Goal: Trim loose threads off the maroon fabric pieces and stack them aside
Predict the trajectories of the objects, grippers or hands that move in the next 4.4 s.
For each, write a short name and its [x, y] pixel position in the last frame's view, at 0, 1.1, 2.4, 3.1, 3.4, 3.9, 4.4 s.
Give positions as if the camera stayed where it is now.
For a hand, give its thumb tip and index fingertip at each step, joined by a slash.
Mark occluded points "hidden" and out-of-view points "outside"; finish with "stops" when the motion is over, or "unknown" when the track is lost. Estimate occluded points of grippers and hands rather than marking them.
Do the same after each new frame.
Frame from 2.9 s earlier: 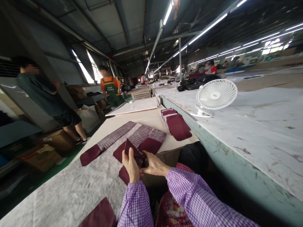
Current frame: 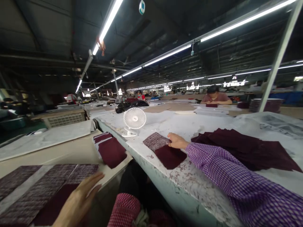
maroon fabric piece: hidden hidden hidden hidden [172, 150] [168, 149] [193, 115]
left hand: [106, 185]/[106, 176] [160, 157]/[163, 157] [167, 161]/[171, 161] [168, 164]/[170, 165] [167, 158]/[168, 163] [166, 161]/[169, 162] [168, 159]/[170, 160]
right hand: [170, 146]/[167, 139] [170, 171]/[170, 171] [174, 161]/[174, 163] unknown

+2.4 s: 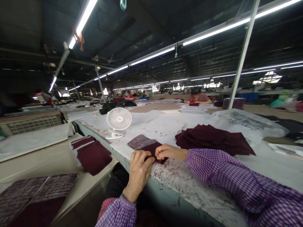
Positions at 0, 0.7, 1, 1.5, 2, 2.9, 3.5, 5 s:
maroon fabric piece: hidden hidden [156, 148] [152, 148] [175, 113] hidden hidden hidden
thin bundle of maroon fabric pieces: hidden hidden hidden hidden hidden [169, 182] [176, 178] [178, 179]
left hand: [151, 159]/[154, 159] [152, 162]/[154, 163] [152, 157]/[153, 161] [151, 160]/[154, 160] [152, 157]/[154, 157] [152, 169]/[149, 156] [171, 157]/[175, 158] [172, 158]/[176, 160]

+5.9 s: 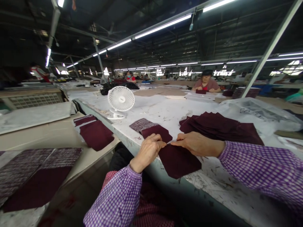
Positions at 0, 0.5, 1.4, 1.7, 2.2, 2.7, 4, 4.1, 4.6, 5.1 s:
thin bundle of maroon fabric pieces: [179, 160] [179, 160] [177, 152] [178, 159] [210, 127] hidden hidden hidden hidden hidden
thin bundle of maroon fabric pieces: hidden hidden hidden hidden hidden hidden [166, 158] [170, 159] [169, 155] [171, 154]
left hand: [164, 144]/[167, 146] [157, 142]/[158, 143] [156, 148]/[157, 144] [156, 147]/[157, 147] [155, 143]/[157, 146] [154, 138]/[155, 138] [157, 136]/[153, 130] [161, 144]/[156, 131] [159, 135]/[160, 130] [169, 136]/[173, 137]

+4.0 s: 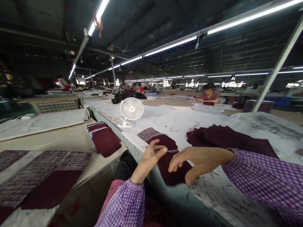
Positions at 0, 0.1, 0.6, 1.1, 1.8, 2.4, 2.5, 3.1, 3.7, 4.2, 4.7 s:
thin bundle of maroon fabric pieces: [173, 170] [177, 171] [176, 167] [178, 166] [178, 168] [179, 168] [179, 168] [176, 167] stops
left hand: [165, 147]/[161, 141] [168, 155]/[164, 142] [166, 145]/[167, 140] [176, 148]/[180, 148] [177, 149]/[182, 151] [177, 149]/[181, 151] [177, 149]/[181, 151] [165, 150]/[171, 152] [163, 150]/[167, 152] [159, 151]/[162, 152] [153, 148]/[159, 149]
right hand: [182, 174]/[173, 169] [180, 162]/[170, 151] [180, 155]/[171, 143] [187, 149]/[184, 148] [188, 151]/[184, 151] [189, 151]/[180, 148] [189, 151]/[180, 147] [188, 151]/[178, 150] [187, 151]/[173, 151] [181, 152]/[165, 151] [175, 150]/[160, 152]

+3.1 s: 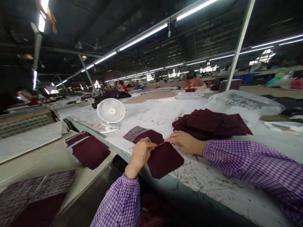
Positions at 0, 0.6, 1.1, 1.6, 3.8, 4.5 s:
thin bundle of maroon fabric pieces: [165, 160] [165, 160] [164, 160] [164, 161] [199, 123] hidden
left hand: [152, 146]/[158, 147] [149, 147]/[155, 147] [145, 149]/[149, 149] [139, 148]/[145, 147] [146, 145]/[148, 147] [153, 144]/[150, 140]
right hand: [174, 142]/[165, 142] [173, 142]/[161, 145] [167, 144]/[152, 148] [161, 144]/[147, 149] [200, 113]/[203, 115] [152, 135]/[153, 139]

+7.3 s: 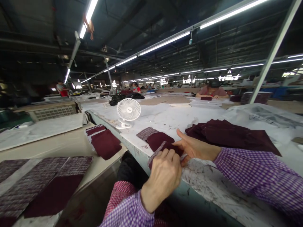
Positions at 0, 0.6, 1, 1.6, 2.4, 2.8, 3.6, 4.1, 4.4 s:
thin bundle of maroon fabric pieces: [167, 153] [177, 164] [178, 166] [179, 166] [177, 165] [177, 165] [176, 166] [177, 161] [177, 162]
left hand: [178, 160]/[177, 165] [171, 145]/[173, 145] [174, 146]/[177, 148] [176, 145]/[177, 148] [162, 150]/[165, 154] [160, 151]/[161, 154] [152, 153]/[156, 155] [154, 151]/[155, 147] [156, 147]/[159, 148]
right hand: [175, 135]/[169, 152] [179, 151]/[175, 142] [185, 148]/[182, 147] [183, 148]/[176, 144] [183, 150]/[172, 150] [179, 151]/[164, 150] [175, 150]/[159, 153] [171, 154]/[165, 145] [171, 154]/[171, 151]

